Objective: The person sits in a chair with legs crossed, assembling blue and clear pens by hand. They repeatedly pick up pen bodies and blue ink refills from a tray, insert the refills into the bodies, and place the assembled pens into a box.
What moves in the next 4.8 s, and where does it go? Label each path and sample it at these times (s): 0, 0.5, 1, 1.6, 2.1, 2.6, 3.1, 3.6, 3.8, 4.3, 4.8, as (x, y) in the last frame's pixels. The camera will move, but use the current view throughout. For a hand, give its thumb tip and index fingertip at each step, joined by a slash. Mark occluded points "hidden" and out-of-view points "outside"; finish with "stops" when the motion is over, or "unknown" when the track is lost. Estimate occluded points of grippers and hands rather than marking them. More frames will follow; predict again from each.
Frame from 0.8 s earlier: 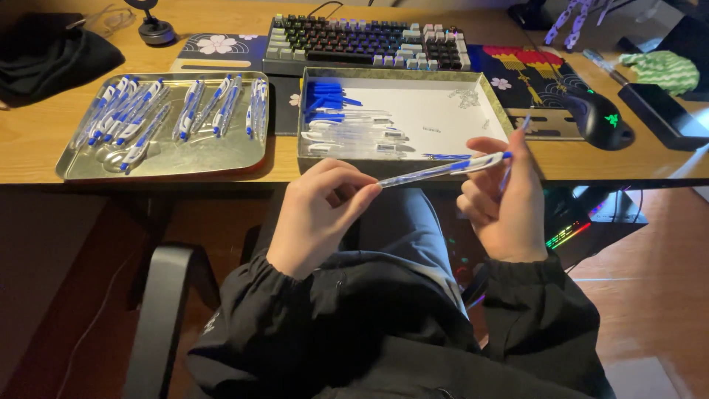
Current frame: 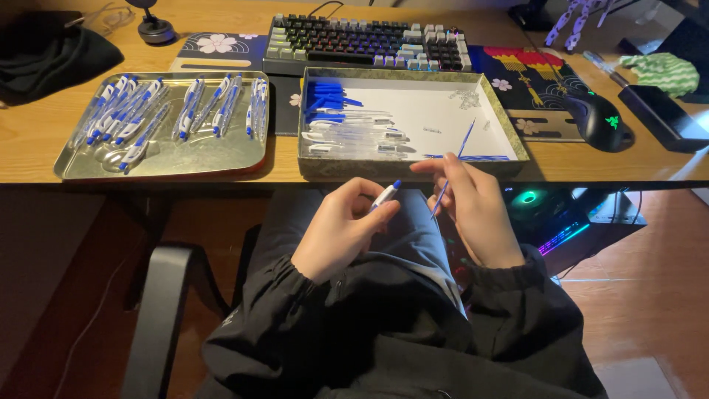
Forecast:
clear pen barrel with white clip: (380, 202) (363, 186) (363, 202) (383, 200) (374, 198) (387, 196) (385, 193) (382, 213) (384, 213) (383, 210) (366, 213)
blue ink refill: (453, 168) (436, 177) (426, 183) (433, 193) (447, 158) (434, 179) (443, 163) (389, 115) (372, 100) (337, 69) (354, 71)
blue pen push button: (397, 184) (367, 157) (357, 152) (361, 154) (384, 160) (397, 179) (392, 174) (386, 68) (382, 85) (340, 100) (343, 95)
left hand: (395, 206)/(391, 201) (362, 174)/(372, 177) (363, 177)/(365, 168) (383, 183)/(380, 169) (389, 195)/(382, 179) (397, 208)/(391, 195) (383, 200)/(385, 194) (384, 213)/(387, 209) (387, 215)/(390, 208) (385, 219)/(384, 217) (367, 188)/(364, 190)
right hand: (447, 159)/(415, 165) (423, 169)/(404, 175) (406, 180)/(389, 179) (395, 185)/(380, 179) (430, 160)/(408, 183) (387, 188)/(392, 175) (390, 166)/(392, 159) (397, 62)/(400, 55) (394, 83)/(390, 84) (344, 92)/(355, 105) (366, 73)/(372, 92)

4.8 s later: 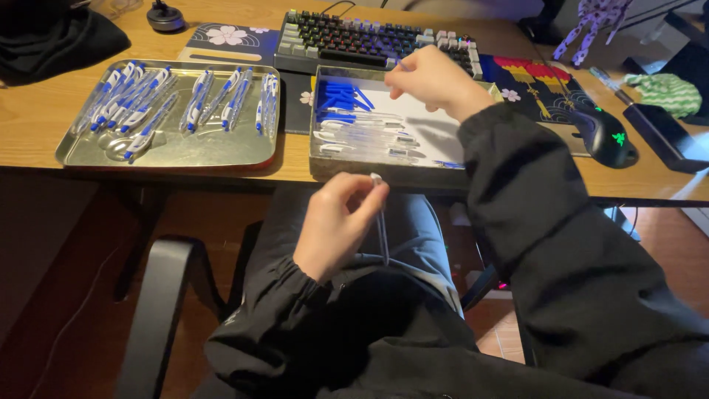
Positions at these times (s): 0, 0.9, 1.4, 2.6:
clear pen barrel with white clip: (381, 217) (385, 98) hidden (370, 138)
blue ink refill: (376, 73) (448, 82) hidden (383, 117)
blue ink refill with spring: hidden (375, 132) (376, 120) (354, 118)
left hand: (383, 192)/(380, 194) (371, 175)/(386, 172) (367, 177)/(380, 171) (353, 171)/(366, 171)
right hand: (387, 75)/(391, 95) (387, 103)/(371, 103) unknown

